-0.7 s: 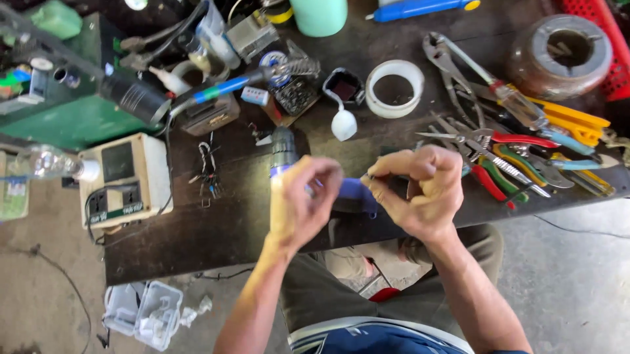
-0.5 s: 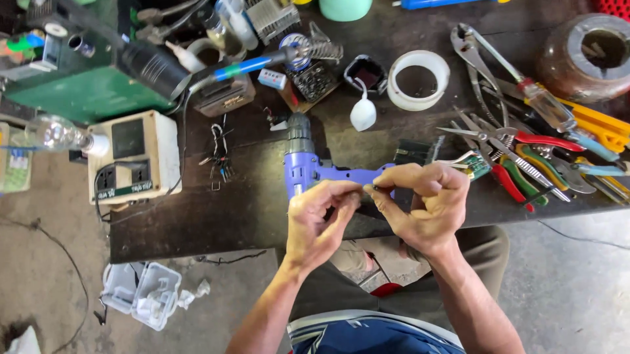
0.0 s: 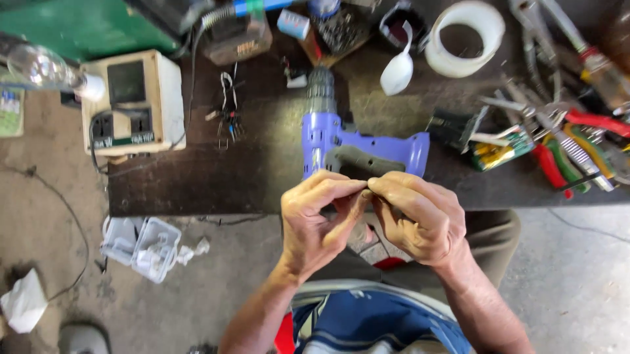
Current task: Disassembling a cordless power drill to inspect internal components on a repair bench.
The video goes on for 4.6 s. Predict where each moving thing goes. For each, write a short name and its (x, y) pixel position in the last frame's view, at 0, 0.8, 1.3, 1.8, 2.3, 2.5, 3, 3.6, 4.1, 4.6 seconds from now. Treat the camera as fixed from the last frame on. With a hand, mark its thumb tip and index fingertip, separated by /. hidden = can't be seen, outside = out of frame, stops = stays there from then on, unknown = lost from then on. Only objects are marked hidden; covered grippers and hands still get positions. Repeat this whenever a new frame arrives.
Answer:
small metal screw: hidden hidden hidden hidden hidden hidden hidden (407, 150) (394, 180) (389, 161)
left hand: (368, 192)/(367, 185) (330, 185)/(327, 191) (334, 183)/(329, 193) (335, 182)/(334, 186) (333, 183)/(335, 182) (333, 186)/(338, 182) (333, 184)/(337, 181) (336, 187)/(338, 182) (380, 194)/(376, 177) (382, 162)/(389, 161)
right hand: (371, 184)/(381, 190) (389, 166)/(401, 147) (428, 127)/(438, 110) (460, 58)/(465, 43) (469, 65)/(464, 51) (478, 61)/(473, 56) (467, 74)/(454, 80) (402, 152)/(407, 151) (395, 180)/(426, 151) (385, 168)/(412, 144)

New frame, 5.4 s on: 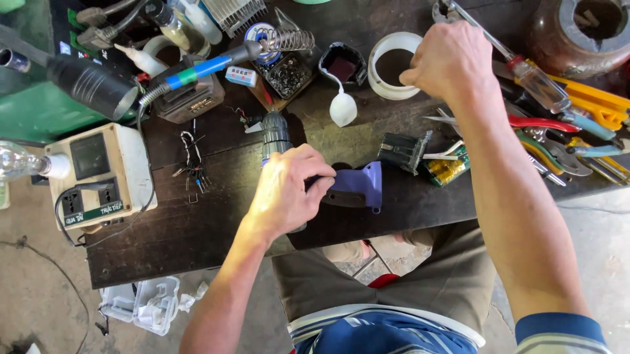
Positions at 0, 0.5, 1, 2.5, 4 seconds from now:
left hand: (329, 178)/(333, 179) (331, 182)/(333, 178) (326, 178)/(341, 178) (255, 181)/(255, 170) (307, 226)/(284, 208)
right hand: (401, 79)/(418, 63) (427, 70)/(426, 59) (402, 58)/(412, 63) (334, 199)/(325, 198) (314, 201)/(335, 188)

